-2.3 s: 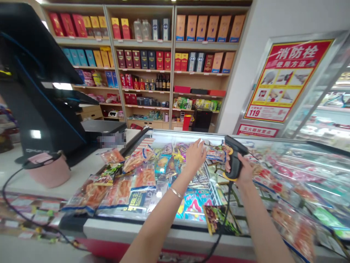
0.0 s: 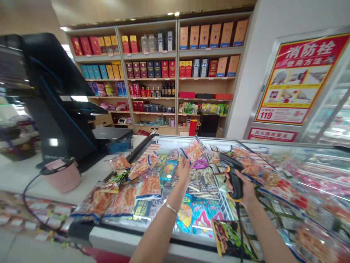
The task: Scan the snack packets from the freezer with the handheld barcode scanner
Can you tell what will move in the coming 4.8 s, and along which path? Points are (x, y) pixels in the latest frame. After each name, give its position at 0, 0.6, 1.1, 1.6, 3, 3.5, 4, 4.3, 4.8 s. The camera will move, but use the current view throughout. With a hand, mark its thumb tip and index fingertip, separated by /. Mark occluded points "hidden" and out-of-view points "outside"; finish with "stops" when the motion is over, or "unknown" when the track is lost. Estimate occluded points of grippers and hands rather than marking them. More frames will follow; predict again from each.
black and yellow barcode scanner: (235, 176) (195, 163) (165, 177) (166, 177) (256, 180) (247, 182) (245, 184) (246, 184) (253, 184)
orange snack packet with blue edges: (194, 150) (122, 148) (114, 168) stops
green and white snack packet: hidden hidden hidden hidden hidden (213, 166) (210, 157) (211, 156) (208, 151)
left hand: (188, 157)/(186, 154) (113, 164)/(109, 158) (116, 185)/(107, 175) (120, 186)/(111, 175) (219, 169)/(214, 156) (216, 173)/(208, 162) (209, 162)/(207, 153) (209, 161)/(208, 152) (205, 158)/(204, 148)
right hand: (234, 171)/(229, 173) (197, 159)/(192, 161) (166, 172)/(162, 178) (166, 173)/(163, 180) (257, 177)/(251, 177) (249, 178)/(242, 176) (245, 178)/(239, 180) (246, 178)/(239, 179) (255, 181)/(247, 178)

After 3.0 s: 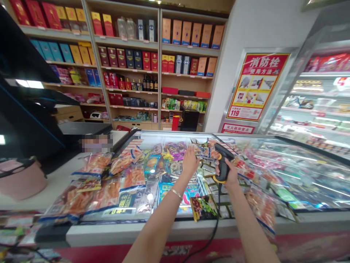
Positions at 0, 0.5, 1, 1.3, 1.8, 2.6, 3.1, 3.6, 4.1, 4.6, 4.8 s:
black and yellow barcode scanner: (223, 162) (218, 165) (216, 167) (216, 167) (222, 166) (147, 161) (144, 170) (147, 166) (209, 155) (234, 166) (232, 169)
green and white snack packet: hidden (193, 156) (191, 148) (192, 147) (188, 143) (102, 154) (106, 166) (106, 164) stops
left hand: (197, 158)/(194, 147) (195, 162)/(189, 153) (189, 152)/(188, 145) (189, 151)/(188, 144) (186, 149)/(185, 140) (96, 163)/(94, 154) (97, 172)/(95, 163) (96, 170)/(91, 160) (158, 149)/(156, 139) (203, 163)/(200, 156) (204, 166)/(199, 161)
right hand: (224, 160)/(220, 161) (219, 162)/(214, 161) (216, 162)/(212, 165) (217, 162)/(212, 164) (223, 163)/(218, 162) (147, 156)/(143, 158) (145, 165)/(140, 170) (148, 162)/(145, 163) (212, 151)/(206, 151) (236, 164)/(230, 166) (233, 165)/(228, 165)

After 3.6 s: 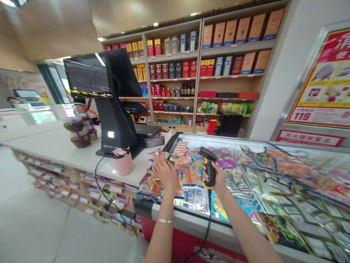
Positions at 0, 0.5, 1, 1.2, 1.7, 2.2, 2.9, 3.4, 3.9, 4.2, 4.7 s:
black and yellow barcode scanner: (209, 167) (300, 166) (338, 188) (331, 192) (331, 193) (306, 182) (304, 185) (305, 188) (306, 187) (302, 184) (308, 186)
green and white snack packet: hidden hidden (279, 182) (277, 183) (269, 178) (254, 153) (248, 151) (247, 150) (244, 149) (243, 150) (238, 148)
left hand: (168, 162)/(164, 154) (227, 152)/(223, 142) (272, 175)/(264, 165) (271, 179)/(262, 172) (260, 175)/(256, 170) (251, 162)/(250, 162) (247, 161)/(247, 162) (248, 161)/(247, 162) (247, 161)/(247, 162) (249, 161)/(247, 160) (245, 160)/(241, 159)
right hand: (212, 163)/(206, 163) (306, 163)/(291, 161) (346, 186)/(327, 187) (335, 187)/(321, 185) (335, 190)/(319, 185) (311, 176)/(297, 176) (306, 179)/(295, 181) (305, 180)/(292, 180) (308, 181)/(293, 179) (302, 177)/(291, 177) (307, 180)/(295, 180)

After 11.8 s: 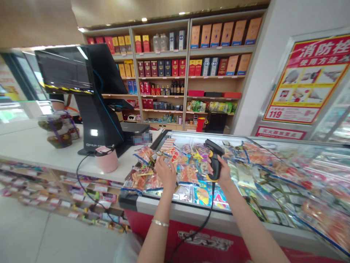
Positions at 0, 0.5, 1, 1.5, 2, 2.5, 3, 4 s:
black and yellow barcode scanner: (215, 159) (280, 166) (289, 177) (283, 178) (281, 185) (282, 184) (281, 185) (277, 171)
green and white snack packet: (165, 170) (173, 179) stops
dark green snack packet with white back: (245, 206) (245, 206) (250, 206) (241, 164) (225, 157) (229, 156) (229, 156) (219, 148)
left hand: (169, 161)/(165, 156) (226, 164)/(223, 156) (260, 221)/(262, 205) (247, 170)/(247, 168) (220, 151)/(224, 149) (226, 149)/(230, 149) (227, 149)/(230, 150) (218, 142)/(220, 141)
right hand: (217, 156)/(211, 157) (284, 165)/(274, 164) (293, 175)/(284, 175) (288, 175)/(277, 175) (284, 180)/(272, 178) (285, 180)/(272, 179) (283, 179)/(271, 178) (280, 168)/(269, 167)

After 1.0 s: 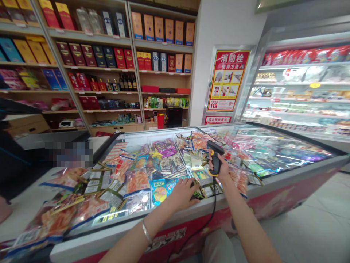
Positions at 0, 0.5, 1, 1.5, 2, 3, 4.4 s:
black and yellow barcode scanner: (215, 157) (213, 158) (211, 165) (211, 165) (211, 165) (207, 155) (144, 168)
dark green snack packet with white back: (195, 191) (189, 155) (176, 151) (178, 150) (178, 150) (165, 146) (108, 171)
left hand: (201, 202)/(202, 187) (192, 159)/(193, 157) (170, 147)/(173, 145) (173, 145)/(178, 143) (174, 145)/(178, 144) (160, 140)/(164, 139) (109, 171)/(109, 162)
right hand: (217, 155)/(213, 157) (215, 156)/(210, 157) (213, 161)/(207, 161) (212, 161)/(206, 162) (212, 160)/(206, 162) (208, 153)/(202, 154) (144, 164)/(141, 171)

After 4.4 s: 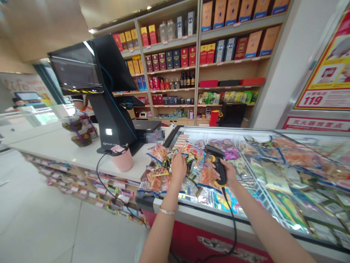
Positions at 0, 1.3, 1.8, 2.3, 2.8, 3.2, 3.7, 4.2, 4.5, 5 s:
black and yellow barcode scanner: (219, 164) outside outside (349, 202) (348, 201) (343, 189) (229, 158) (219, 166) (222, 167) (225, 168)
green and white snack packet: hidden (314, 210) (274, 173) (257, 156) (258, 154) (242, 145) hidden hidden hidden hidden
left hand: (185, 156)/(185, 149) (320, 227)/(296, 209) (277, 182)/(270, 176) (261, 165)/(253, 151) (262, 163)/(254, 148) (246, 154)/(236, 139) (176, 155)/(170, 148) (176, 160)/(174, 153) stops
right hand: (219, 160)/(215, 166) outside outside/(344, 193) outside/(331, 192) outside/(332, 193) outside/(328, 182) (232, 156)/(226, 158) (221, 161)/(215, 163) (226, 163)/(220, 165) (228, 163)/(222, 166)

